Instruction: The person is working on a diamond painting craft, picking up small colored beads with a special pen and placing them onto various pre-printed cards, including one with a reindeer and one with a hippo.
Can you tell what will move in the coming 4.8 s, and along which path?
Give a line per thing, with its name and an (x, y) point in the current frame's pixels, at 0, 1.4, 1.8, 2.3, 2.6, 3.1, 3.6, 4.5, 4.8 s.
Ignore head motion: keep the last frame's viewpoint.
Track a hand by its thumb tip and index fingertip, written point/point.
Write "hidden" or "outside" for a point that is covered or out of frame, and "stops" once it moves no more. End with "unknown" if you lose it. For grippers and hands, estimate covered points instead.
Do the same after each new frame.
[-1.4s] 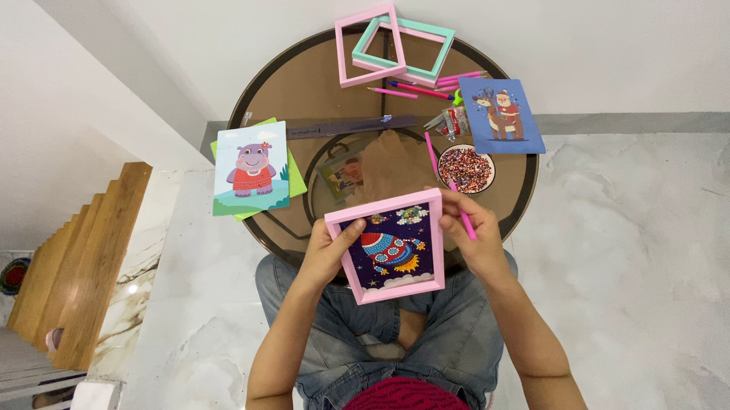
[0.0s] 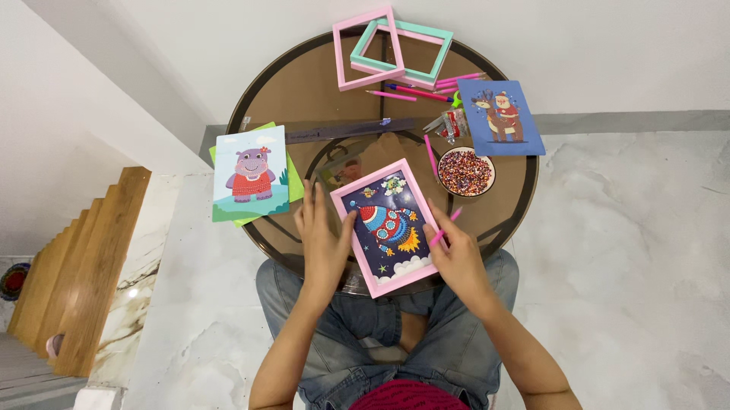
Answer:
rocket picture in pink frame: (387, 228) (391, 238) (392, 244) (388, 234) (389, 235) (393, 237) (382, 246) (386, 239) (389, 238)
pink diamond painting pen: (446, 227) (460, 296) (464, 303) (464, 290) (463, 292) (475, 295) (460, 280) (471, 279) (475, 281)
left hand: (360, 217)/(322, 185) (400, 287)/(398, 228) (393, 302)/(399, 289) (386, 288)/(392, 272) (385, 289)/(392, 274) (369, 281)/(371, 267) (383, 322)/(372, 258) (377, 269)/(367, 239) (362, 243)/(363, 234)
right hand: (425, 233)/(425, 203) (419, 300)/(429, 283) (427, 301)/(431, 294) (433, 287)/(432, 276) (429, 283)/(429, 279) (438, 284)/(439, 278) (420, 311)/(431, 278) (437, 298)/(442, 265) (441, 299)/(445, 264)

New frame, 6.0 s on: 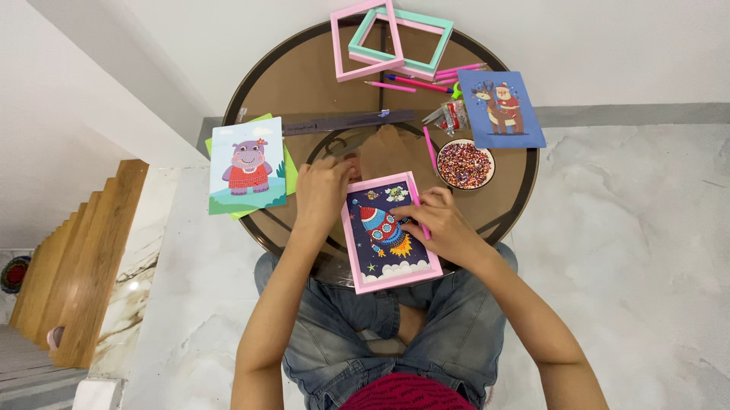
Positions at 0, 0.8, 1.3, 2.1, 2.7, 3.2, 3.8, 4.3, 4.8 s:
rocket picture in pink frame: (389, 231) (389, 231) (389, 231) (389, 231) (371, 204) (373, 202) (403, 219) (399, 224) (398, 221)
pink diamond painting pen: (423, 225) (445, 189) (463, 204) (448, 223) (442, 244) (445, 244) (468, 187) (461, 189) (464, 195)
left hand: (354, 172)/(349, 174) (341, 251)/(344, 236) (389, 273)/(380, 232) (359, 249)/(333, 212) (337, 229)/(325, 205) (335, 222)/(326, 198) (350, 199)/(362, 187) (350, 170)/(368, 190) (344, 170)/(363, 191)
right hand: (403, 225)/(395, 211) (418, 210)/(410, 186) (436, 222)/(432, 200) (426, 244)/(431, 210) (411, 240)/(416, 215) (413, 235)/(407, 225) (436, 156)/(428, 173) (429, 163)/(420, 175) (434, 163)/(419, 173)

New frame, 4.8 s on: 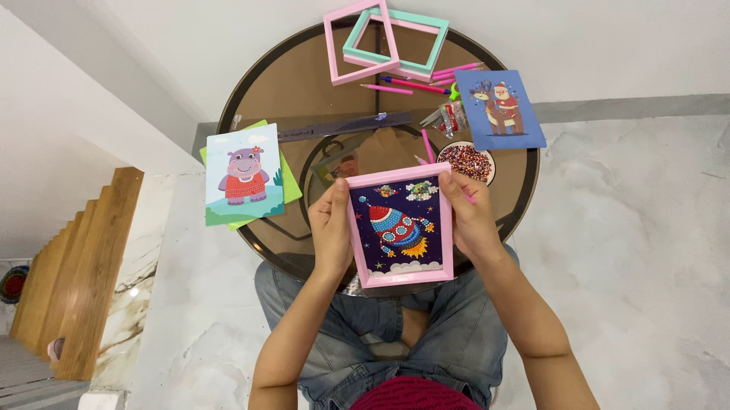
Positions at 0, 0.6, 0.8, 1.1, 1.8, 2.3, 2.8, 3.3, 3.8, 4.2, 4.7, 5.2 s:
rocket picture in pink frame: (400, 227) (399, 228) (382, 213) (381, 203) (390, 199) (382, 197) (358, 190) (315, 124) (285, 70) (292, 71) (300, 65) (291, 55)
pink diamond painting pen: (468, 198) (461, 208) (459, 211) (461, 211) (458, 168) (458, 170) (426, 206) (429, 215) (426, 219) (455, 184) outside outside
left hand: (345, 176)/(364, 197) (342, 179)/(359, 202) (310, 175)/(337, 195) (313, 206)/(345, 225) (388, 235)/(379, 250) (371, 224)/(374, 244) (319, 212)/(348, 226) (281, 133)/(271, 123) (254, 70)/(242, 59) (262, 73)/(252, 65) (269, 82)/(254, 73) (258, 78)/(244, 68)
right hand: (435, 166)/(421, 177) (440, 173)/(422, 179) (432, 190)/(416, 193) (437, 187)/(420, 189) (453, 181)/(437, 186) (445, 185)/(427, 187) (422, 219)/(409, 225) (408, 234)/(399, 207) (406, 234)/(395, 213) (421, 198)/(419, 188) (383, 23)/(405, 25) (378, 38)/(394, 31)

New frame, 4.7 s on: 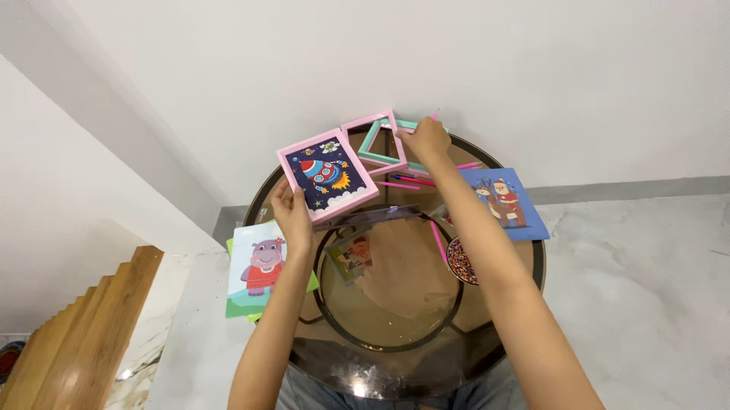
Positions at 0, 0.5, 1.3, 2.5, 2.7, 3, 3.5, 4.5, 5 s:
rocket picture in pink frame: (326, 174) (316, 165) (305, 155) (327, 184) (334, 189) (370, 141) (394, 137) (391, 159) (391, 159)
pink diamond painting pen: (435, 117) (420, 112) (423, 99) (433, 83) (459, 104) (526, 178) (594, 207) (607, 191) (393, 181)
empty pink frame: (374, 142) (373, 147) (403, 135) (406, 166) stops
blue Santa card: (504, 204) (504, 204) (504, 204) (504, 204) (504, 204) (504, 204) (504, 204) (534, 171) (334, 209)
left hand: (299, 189)/(286, 181) (291, 189)/(279, 180) (282, 187)/(269, 176) (301, 196)/(302, 191) (314, 190)/(308, 189) (363, 147)/(347, 154) (396, 139)/(380, 146) (268, 238)/(249, 223) (221, 315)/(221, 319)
right hand: (397, 137)/(416, 137) (392, 145)/(406, 139) (424, 120)/(426, 118) (425, 107)/(429, 103) (448, 133)/(447, 126) (504, 208)/(497, 198) (566, 230)/(555, 215) (580, 189)/(574, 193) (380, 197)/(375, 199)

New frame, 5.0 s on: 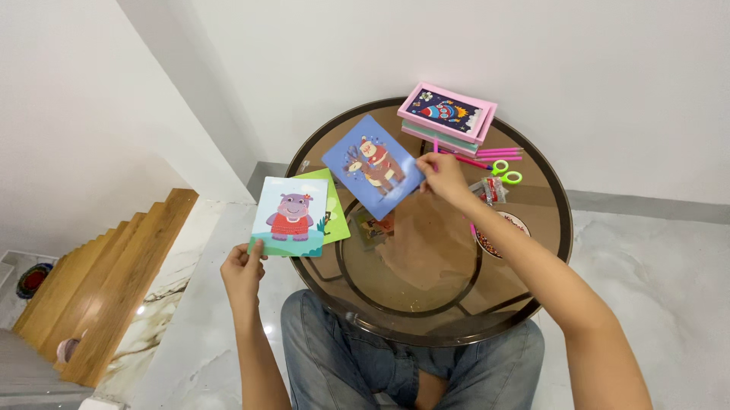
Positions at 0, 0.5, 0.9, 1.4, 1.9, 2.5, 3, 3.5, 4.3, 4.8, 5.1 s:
pink diamond painting pen: (436, 148) (416, 148) (426, 162) (469, 156) hidden hidden hidden (492, 274) (560, 244) (532, 239) (529, 239)
hippo card: (289, 216) (278, 225) (373, 166) (417, 147) (403, 157) (444, 151) (433, 176) (423, 256) (427, 272) stops
green bee card: (328, 206) (328, 206) (328, 206) (313, 223) (304, 176) (286, 207) (327, 221) stops
bowl of colored beads: (502, 235) (502, 235) (502, 235) (502, 235) (502, 235) (502, 235) (502, 235) (502, 235) (502, 235) (484, 244) (481, 247)
pink diamond painting pen: (473, 231) (473, 231) (473, 231) (473, 231) (473, 231) (473, 231) (473, 231) (473, 231) (473, 231) (456, 216) (451, 216)
left hand: (260, 244)/(258, 249) (281, 276)/(281, 280) (294, 236)/(263, 236) (285, 242)/(279, 244) (281, 222)/(282, 217) (272, 235)/(264, 232) (292, 239)/(278, 228) (412, 273)/(380, 243) (450, 324)/(438, 282) stops
right hand: (420, 161)/(415, 164) (388, 174)/(393, 151) (397, 186)/(410, 192) (436, 162)/(441, 168) (427, 167)/(423, 161) (469, 163)/(467, 153) (464, 193)/(458, 185) (462, 287)/(483, 246) (537, 239)/(542, 220) (506, 240)/(505, 222) (504, 242)/(500, 224)

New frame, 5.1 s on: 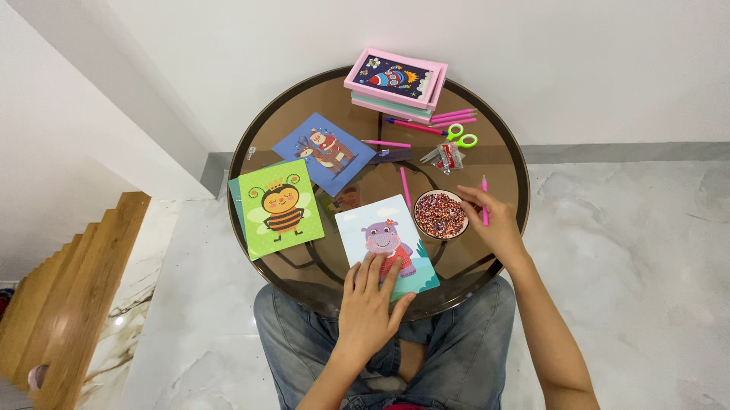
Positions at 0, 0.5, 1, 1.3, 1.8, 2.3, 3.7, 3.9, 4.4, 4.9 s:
pink diamond painting pen: (485, 200) (459, 257) (442, 322) (436, 276) (406, 229) (381, 191) (357, 205) (331, 217) (356, 200) (350, 204)
hippo card: (387, 247) (387, 247) (392, 288) (368, 247) (281, 189) hidden (290, 159) stops
green bee card: (279, 208) (279, 208) (272, 215) (180, 219) (207, 227) (286, 212) (303, 195) (285, 222) (314, 199) (307, 208)
teal reindeer card: (234, 199) (234, 199) (234, 199) (234, 199) (234, 199) (234, 199) (243, 225) (229, 232) (215, 215) (252, 204)
left hand: (412, 294)/(399, 259) (258, 242)/(225, 240) (249, 248)/(248, 264) (197, 276)/(209, 284) (234, 288)/(243, 288) (293, 272)/(297, 262) (241, 252)/(241, 258) (229, 256)/(230, 257) (205, 267)/(202, 264) (248, 232)/(239, 234)
right hand: (462, 206)/(457, 189) (431, 258)/(426, 238) (421, 334)/(411, 320) (407, 281)/(394, 267) (310, 225)/(305, 224) (356, 196)/(342, 194) (343, 207)/(342, 200) (322, 221)/(323, 223) (353, 202)/(346, 199) (347, 203)/(339, 194)

